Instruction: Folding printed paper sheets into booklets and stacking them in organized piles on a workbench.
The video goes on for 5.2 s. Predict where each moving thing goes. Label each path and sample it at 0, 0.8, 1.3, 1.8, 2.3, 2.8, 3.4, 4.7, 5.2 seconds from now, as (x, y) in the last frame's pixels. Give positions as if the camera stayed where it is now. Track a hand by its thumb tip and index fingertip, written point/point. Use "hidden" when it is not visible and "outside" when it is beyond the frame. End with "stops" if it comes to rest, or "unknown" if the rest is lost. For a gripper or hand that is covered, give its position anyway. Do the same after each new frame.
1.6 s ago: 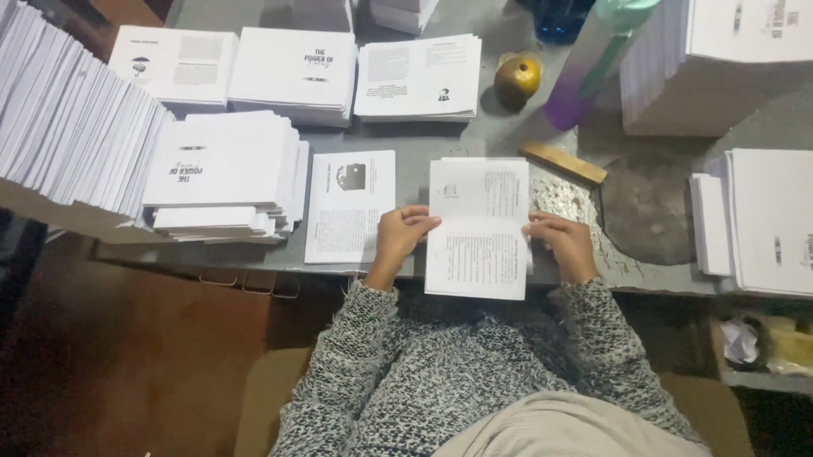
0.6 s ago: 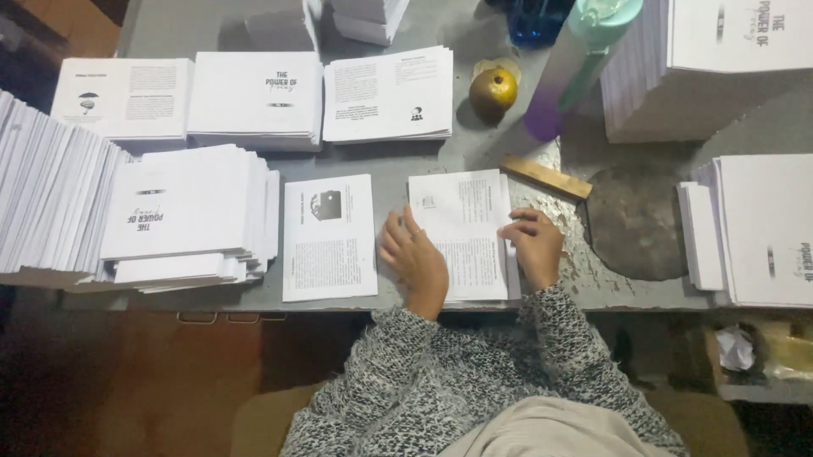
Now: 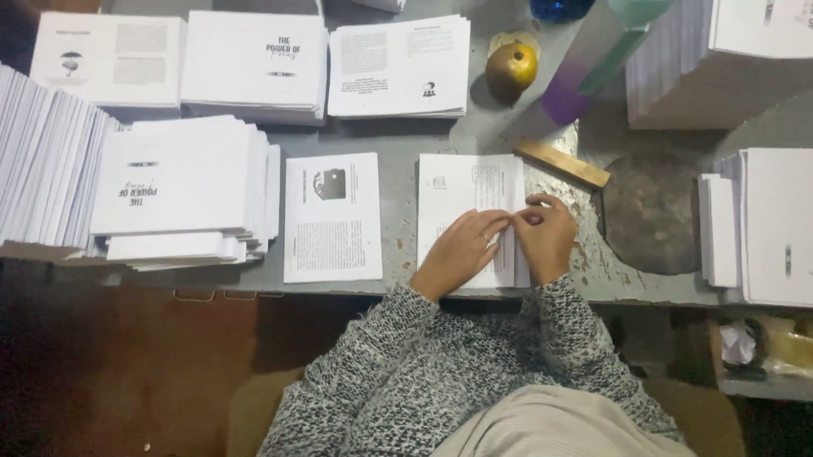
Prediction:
folded text sheet with small drawing: (467, 221) (468, 210) (468, 236) (459, 219) (473, 222) (440, 289) (440, 289) (440, 289) hidden
folded sheet with briefcase picture: (333, 217) (333, 217) (333, 217) (333, 217) (333, 217) (333, 217) (347, 219) (486, 224) (500, 223)
folded sheet with umbrella picture: hidden hidden hidden hidden hidden hidden hidden (343, 222) (463, 245)
wooden block: (561, 163) (561, 163) (564, 163) (561, 291) (553, 162) (565, 157) stops
left hand: (499, 247)/(511, 221) (501, 245)/(512, 222) (499, 247)/(507, 224) (499, 247)/(492, 196) (499, 248)/(493, 195) (450, 228)/(462, 221) (328, 267)/(308, 265) (338, 264)/(294, 260) (491, 320)/(491, 282)
right hand: (522, 218)/(523, 215) (514, 213)/(517, 216) (543, 167)/(553, 149) (539, 291)/(521, 274) (525, 163)/(519, 147) (482, 228)/(493, 195) (482, 229)/(492, 200) (465, 269)/(470, 235) (518, 281)/(515, 257)

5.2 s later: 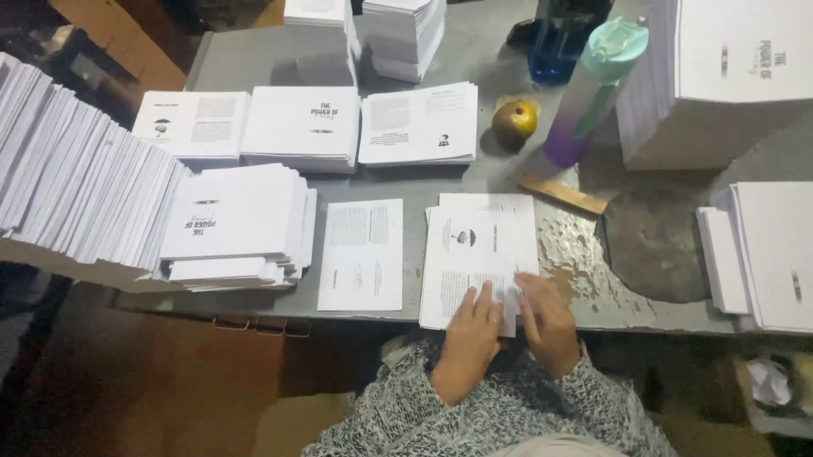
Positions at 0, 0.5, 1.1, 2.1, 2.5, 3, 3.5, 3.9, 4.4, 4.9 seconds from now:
folded sheet with umbrella picture: (471, 269) (481, 262) (472, 275) (510, 267) (515, 266) (518, 266) (495, 278) (478, 293) (473, 294) (483, 303)
left hand: (502, 344)/(500, 305) (481, 258)/(467, 205) (458, 208)/(437, 188) (522, 302)/(518, 265) (516, 264)/(505, 228) (464, 264)/(461, 258) (448, 299)/(443, 282) (444, 296)/(454, 290) (441, 300)/(443, 304) (447, 306)/(445, 305)
right hand: (523, 300)/(518, 278) (494, 335)/(502, 293) (489, 337)/(503, 295) (522, 319)/(521, 332) (529, 318)/(525, 344) (553, 301)/(566, 295) (555, 314)/(557, 302) (503, 323)/(499, 305) (521, 331)/(538, 281) (517, 311)/(524, 296)

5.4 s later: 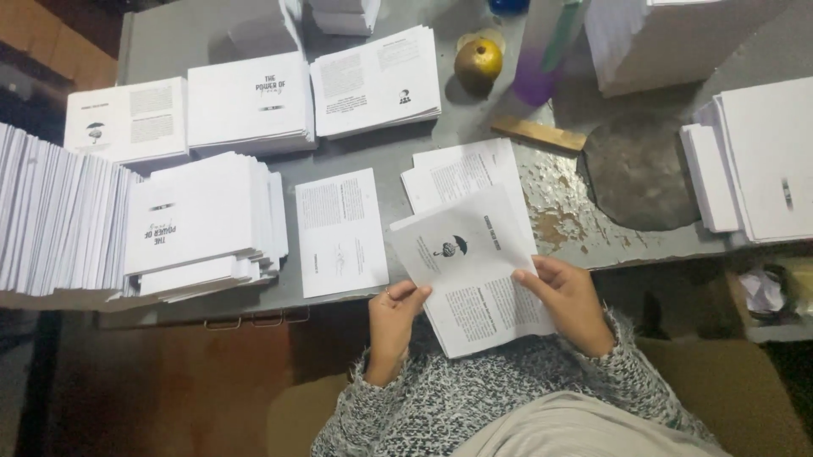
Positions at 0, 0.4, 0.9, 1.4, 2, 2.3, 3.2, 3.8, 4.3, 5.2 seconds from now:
folded sheet with umbrella picture: (470, 273) (468, 268) (467, 282) (466, 289) (468, 263) (469, 255) (462, 219) stops
left hand: (433, 284)/(425, 281) (426, 290)/(426, 290) (420, 291)/(419, 293) (419, 293)/(421, 291) (428, 263)/(412, 257) (428, 252)/(414, 248) (420, 224)/(394, 213) (434, 215)/(437, 194) (486, 229)/(497, 210) (491, 233)/(492, 216)
right hand: (510, 273)/(511, 258) (524, 274)/(522, 261) (530, 287)/(520, 277) (530, 301)/(523, 295) (515, 247)/(512, 246) (509, 242)/(509, 241) (506, 214)/(510, 203) (495, 207)/(516, 175) (500, 207)/(506, 203) (499, 200)/(505, 202)

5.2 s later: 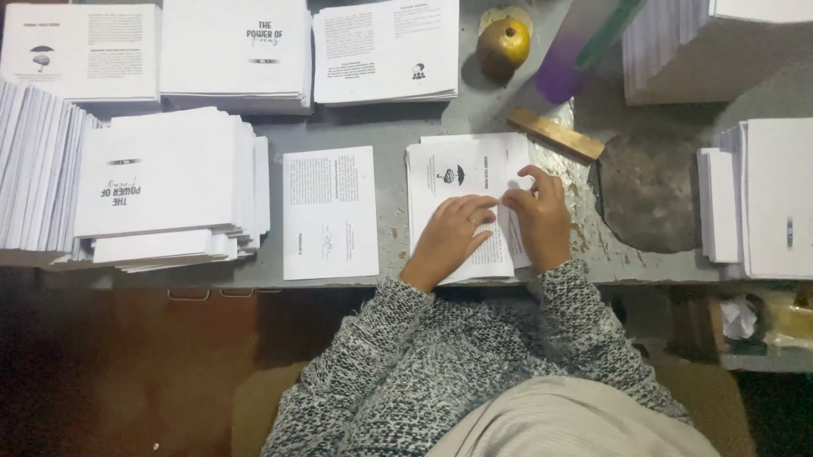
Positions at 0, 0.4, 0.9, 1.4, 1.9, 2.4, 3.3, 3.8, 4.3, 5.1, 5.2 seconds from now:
folded sheet with umbrella picture: (461, 211) (462, 213) (460, 215) (462, 210) (464, 214) (468, 211) (483, 209) stops
folded sheet with title page: (330, 212) (330, 212) (330, 212) (330, 212) (330, 212) (330, 212) (428, 227) (448, 228) (458, 223) (510, 204) (510, 205)
wooden block: (556, 133) (556, 133) (537, 200) (552, 237) (542, 140) (553, 137) stops
left hand: (492, 233)/(496, 216) (492, 234)/(494, 219) (490, 238)/(486, 201) (490, 235)/(488, 198) (490, 237)/(488, 205) (403, 221)/(409, 215) (466, 276)/(461, 261) (430, 213)/(394, 173) (394, 182)/(386, 165) (519, 246)/(514, 227) (526, 243)/(520, 214)
right hand: (506, 200)/(511, 203) (533, 191)/(536, 179) (532, 202)/(520, 176) (536, 249)/(519, 235) (522, 144)/(520, 128) (468, 244)/(475, 208) (536, 242)/(522, 220) (484, 281)/(487, 270) (477, 287)/(487, 261) (544, 246)/(553, 249) (545, 245)/(557, 243)

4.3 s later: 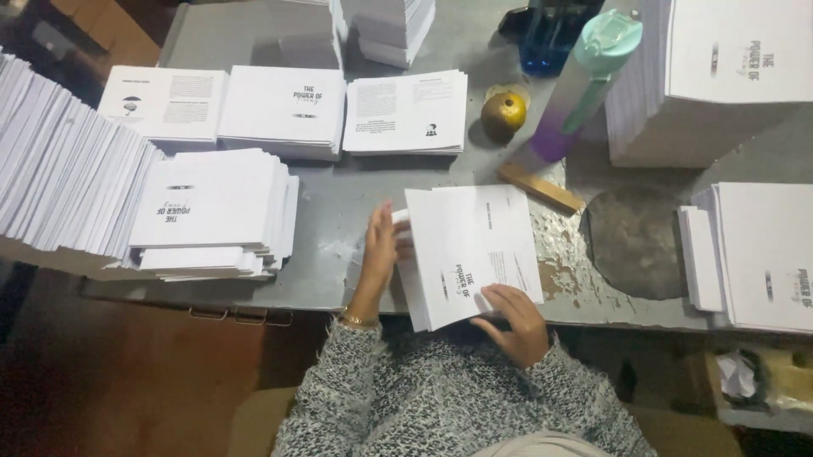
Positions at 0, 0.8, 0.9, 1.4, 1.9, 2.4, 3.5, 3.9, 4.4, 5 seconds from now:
folded sheet with title page: (456, 258) (505, 245) (505, 246) (491, 240) (472, 270) (458, 287) (461, 304) (460, 311) (456, 321) (450, 323)
left hand: (399, 216)/(394, 202) (510, 281)/(507, 264) (516, 278)/(512, 252) (503, 252)/(506, 230) (404, 293)/(401, 306) (423, 304)/(421, 286) (419, 314)/(407, 303) (415, 319)/(406, 309) (410, 320)/(400, 315) (406, 322)/(395, 316)
right hand: (471, 318)/(480, 293) (534, 283)/(544, 287) (535, 282)/(548, 282) (514, 285)/(511, 257) (525, 293)/(524, 264) (487, 327)/(482, 300) (494, 320)/(505, 303) (512, 324)/(513, 320) (514, 337)/(506, 328) (516, 339)/(508, 329)

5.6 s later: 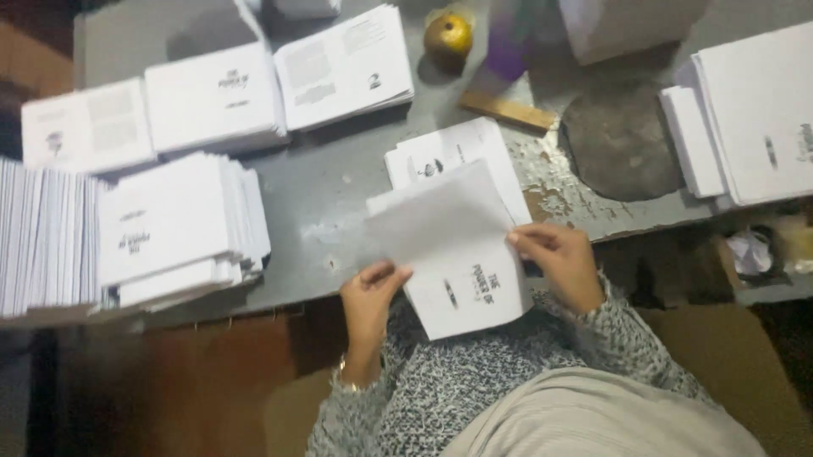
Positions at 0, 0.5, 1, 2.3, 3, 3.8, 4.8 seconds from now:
folded sheet with title page: (451, 251) (453, 237) (447, 222) (440, 204) stops
wooden block: (508, 109) (508, 109) (508, 109) (508, 109) (508, 109) (500, 182) (499, 120)
left hand: (410, 269)/(390, 263) (408, 242)/(395, 234) (404, 228)/(390, 219) (469, 221)/(481, 203) (470, 222)/(476, 202) (466, 225)/(452, 180) (464, 224)/(448, 177)
right hand: (506, 240)/(506, 234) (496, 221)/(500, 214) (491, 207)/(495, 200) (502, 178)/(505, 176) (478, 189)/(483, 189) (506, 182)/(497, 166) (494, 127)/(483, 116)

